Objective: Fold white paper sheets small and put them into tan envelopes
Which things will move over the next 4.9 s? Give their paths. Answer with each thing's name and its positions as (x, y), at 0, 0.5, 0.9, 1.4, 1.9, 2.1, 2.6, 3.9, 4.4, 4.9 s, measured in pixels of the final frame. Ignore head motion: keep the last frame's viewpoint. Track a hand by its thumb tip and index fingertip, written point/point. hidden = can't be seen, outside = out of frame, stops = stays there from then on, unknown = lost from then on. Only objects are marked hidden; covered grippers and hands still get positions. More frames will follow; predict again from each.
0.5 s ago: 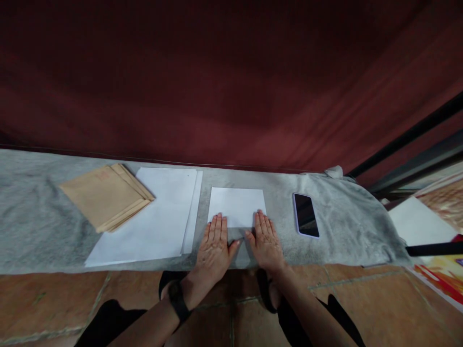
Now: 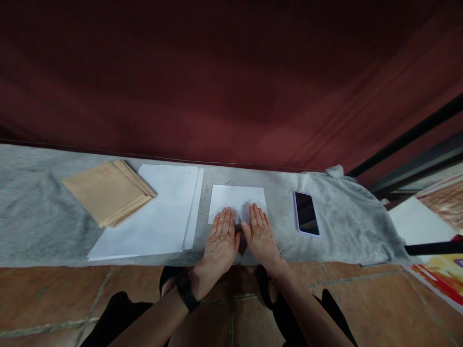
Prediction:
left hand: (234, 233)/(233, 212) (233, 229)/(233, 209) (228, 224)/(222, 207) (234, 210)/(237, 196) (227, 205)/(222, 192) (224, 206)/(218, 193) (234, 206)/(238, 193) (232, 227)/(236, 213) (215, 222)/(225, 213) (222, 209)/(219, 191)
right hand: (244, 226)/(251, 208) (241, 222)/(247, 206) (249, 220)/(260, 204) (238, 205)/(240, 195) (245, 201)/(253, 190) (251, 203)/(259, 192) (238, 203)/(238, 192) (240, 224)/(243, 207) (229, 230)/(232, 212) (229, 224)/(230, 209)

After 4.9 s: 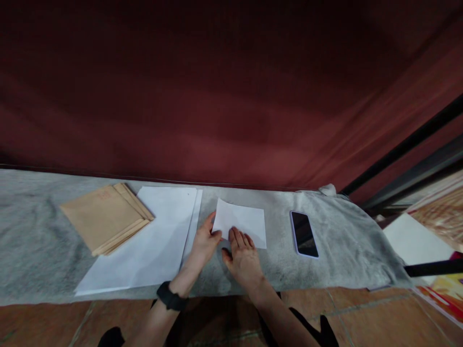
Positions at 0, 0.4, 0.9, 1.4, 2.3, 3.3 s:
folded white paper sheet: (240, 224) (255, 202) (244, 223) (236, 232) stops
left hand: (220, 232)/(217, 213) (228, 228)/(220, 218) (226, 238)/(223, 221) (214, 245)/(209, 220) (232, 246)/(231, 228) (234, 236)/(238, 220)
right hand: (228, 248)/(229, 232) (264, 219)/(260, 216) (266, 227)/(266, 227) unknown

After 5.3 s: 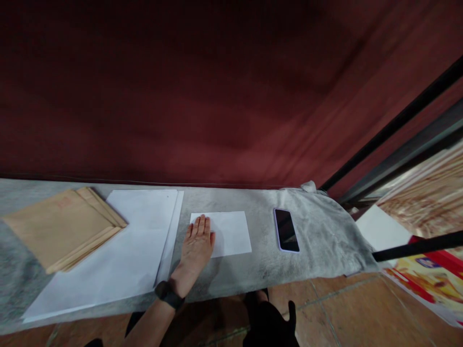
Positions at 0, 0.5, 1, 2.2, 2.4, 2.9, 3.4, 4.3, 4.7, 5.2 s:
left hand: (210, 233)/(207, 220) (210, 233)/(207, 219) (211, 234)/(209, 220) (207, 235)/(202, 220) (212, 243)/(209, 224) (211, 256)/(207, 235) (214, 260)/(210, 237) (215, 259)/(209, 240) (217, 243)/(220, 225) (213, 236)/(210, 220)

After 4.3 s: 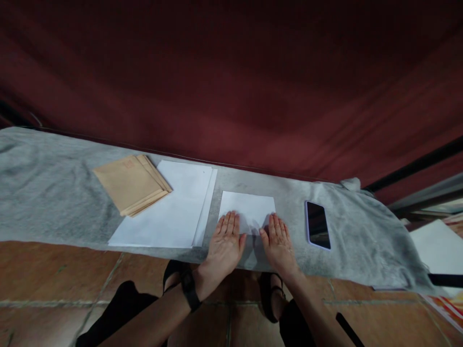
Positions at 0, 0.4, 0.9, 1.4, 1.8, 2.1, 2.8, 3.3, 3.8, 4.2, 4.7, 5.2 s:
left hand: (243, 234)/(239, 216) (245, 221)/(249, 205) (241, 214)/(240, 199) (239, 212)/(236, 196) (244, 213)/(249, 198) (242, 210)/(244, 196) (234, 210)/(228, 195) (245, 231)/(252, 215) (250, 235)/(251, 218) (251, 235)/(250, 217) (243, 230)/(241, 211) (241, 233)/(237, 214)
right hand: (261, 233)/(271, 215) (248, 220)/(250, 205) (253, 215)/(259, 202) (263, 213)/(272, 201) (247, 208)/(249, 197) (249, 208)/(253, 197) (264, 213)/(273, 201) (248, 228)/(253, 210) (257, 229)/(265, 211) (265, 227)/(274, 212) (264, 227)/(270, 210) (254, 235)/(262, 215)

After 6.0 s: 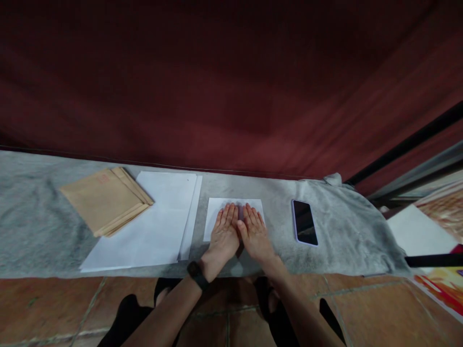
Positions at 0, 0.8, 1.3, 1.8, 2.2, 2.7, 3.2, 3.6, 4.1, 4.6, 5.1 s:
left hand: (235, 226)/(237, 207) (228, 216)/(221, 202) (222, 215)/(212, 203) (235, 217)/(239, 201) (230, 213)/(225, 200) (226, 216)/(215, 201) (239, 235)/(240, 215) (237, 236)/(240, 217) (232, 232)/(230, 214) (225, 231)/(220, 213) (225, 232)/(219, 213)
right hand: (241, 223)/(243, 208) (242, 215)/(250, 202) (251, 216)/(263, 205) (235, 211)/(236, 200) (239, 213)/(245, 200) (249, 216)/(258, 203) (242, 229)/(244, 211) (242, 230)/(247, 214) (247, 230)/(255, 213) (257, 228)/(262, 213) (258, 226)/(264, 211)

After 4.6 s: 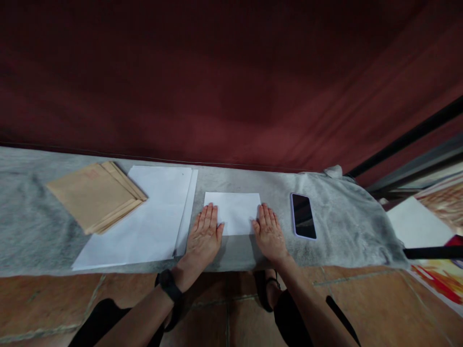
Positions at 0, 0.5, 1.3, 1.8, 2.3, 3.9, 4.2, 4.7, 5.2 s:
folded white paper sheet: (232, 213) (232, 213) (232, 213) (232, 213) (232, 213) (234, 215) (233, 211) (230, 205) (244, 198)
left hand: (221, 226)/(217, 208) (221, 227)/(215, 208) (227, 232)/(223, 214) (230, 218)/(230, 201) (228, 211)/(230, 196) unknown
right hand: (255, 223)/(260, 207) (256, 221)/(262, 205) (241, 229)/(247, 211) (239, 215)/(244, 201) (233, 207)/(236, 196) (262, 205)/(258, 207) (263, 204)/(257, 194) (236, 226)/(227, 205) (264, 205)/(264, 202)

